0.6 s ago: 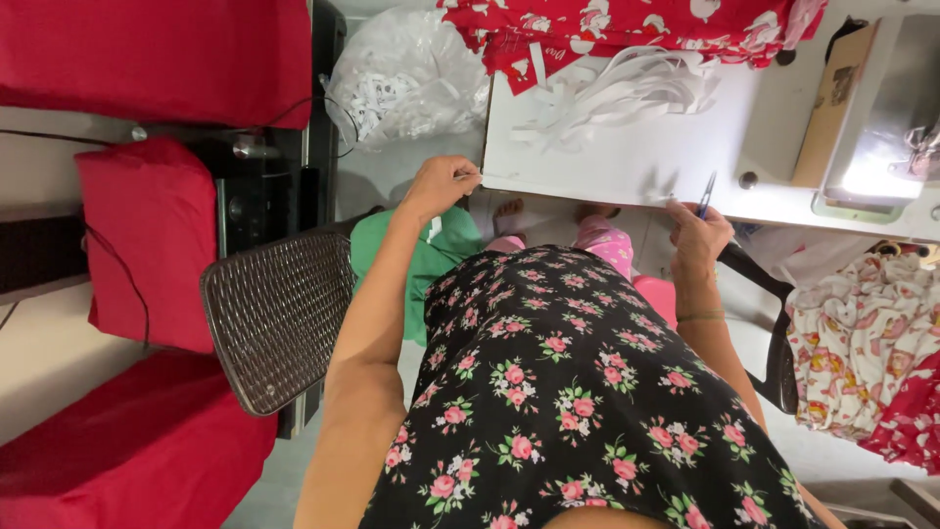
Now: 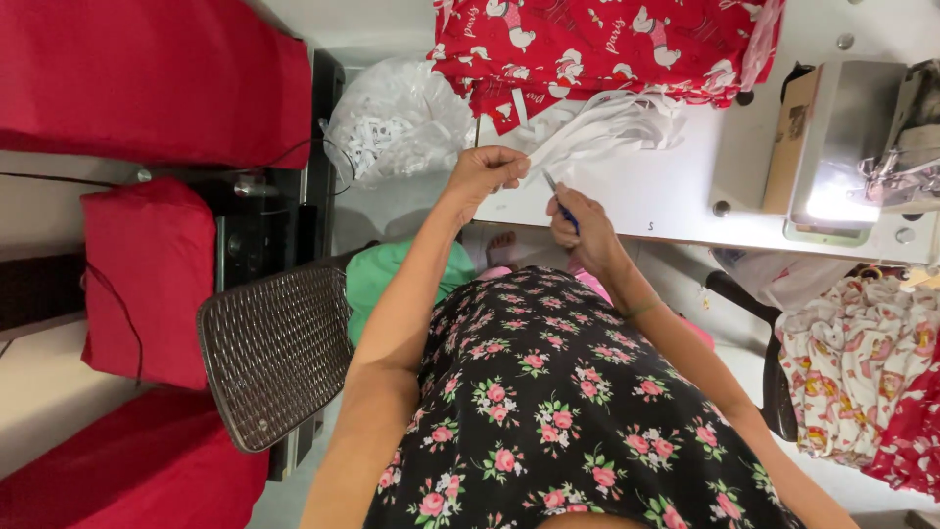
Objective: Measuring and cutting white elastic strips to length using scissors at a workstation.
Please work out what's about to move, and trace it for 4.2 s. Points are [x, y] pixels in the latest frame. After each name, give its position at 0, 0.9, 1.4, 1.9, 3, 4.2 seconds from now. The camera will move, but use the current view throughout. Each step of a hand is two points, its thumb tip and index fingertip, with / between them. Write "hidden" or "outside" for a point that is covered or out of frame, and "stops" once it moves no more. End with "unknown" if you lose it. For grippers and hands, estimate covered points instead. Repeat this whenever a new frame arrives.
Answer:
small blue-handled scissors: [561, 203] [568, 192] [674, 227] [670, 224] [558, 196] [676, 206]
long white elastic strip: [540, 153] [537, 189] [554, 220] [549, 220] [538, 155] [560, 207]
left hand: [527, 167]/[525, 161] [537, 197]/[537, 192] [468, 218]/[469, 216] [464, 212]/[467, 207] [521, 166]/[522, 162] [489, 217]/[487, 219]
right hand: [563, 183]/[549, 208] [541, 202]/[550, 199] [653, 229]/[653, 240] [645, 229]/[650, 235] [555, 181]/[549, 197] [644, 212]/[647, 217]

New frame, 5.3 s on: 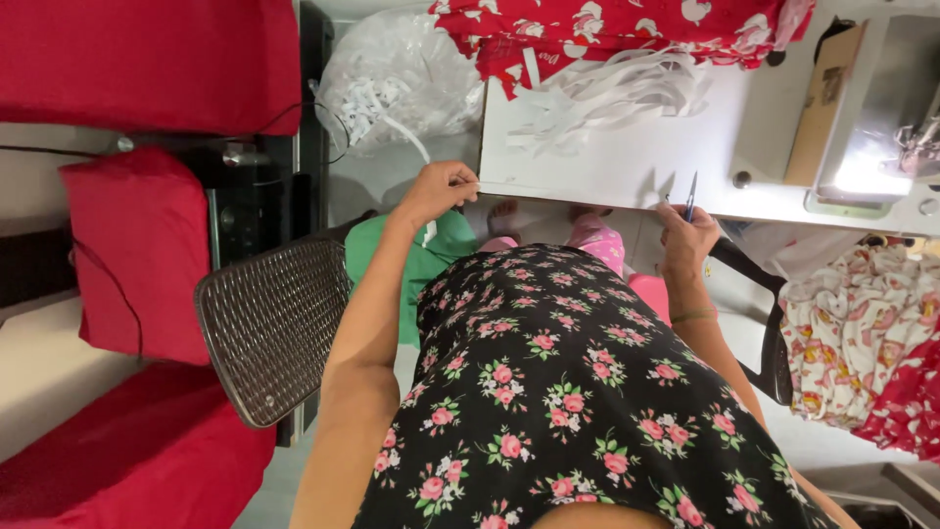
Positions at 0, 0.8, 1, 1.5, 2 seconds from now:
small blue-handled scissors: [690, 200] [789, 124] [720, 139] [556, 175] [558, 160]
long white elastic strip: [566, 193] [568, 126] [559, 114] [560, 120] [504, 103]
left hand: [477, 193]/[478, 186] [514, 154]/[515, 154] [533, 143]/[531, 133] [538, 151]/[533, 141] [495, 124]/[495, 110]
right hand: [661, 204]/[666, 212] [756, 100]/[760, 128] [628, 138]/[614, 151] [554, 152]/[544, 187] [563, 148]/[558, 181]

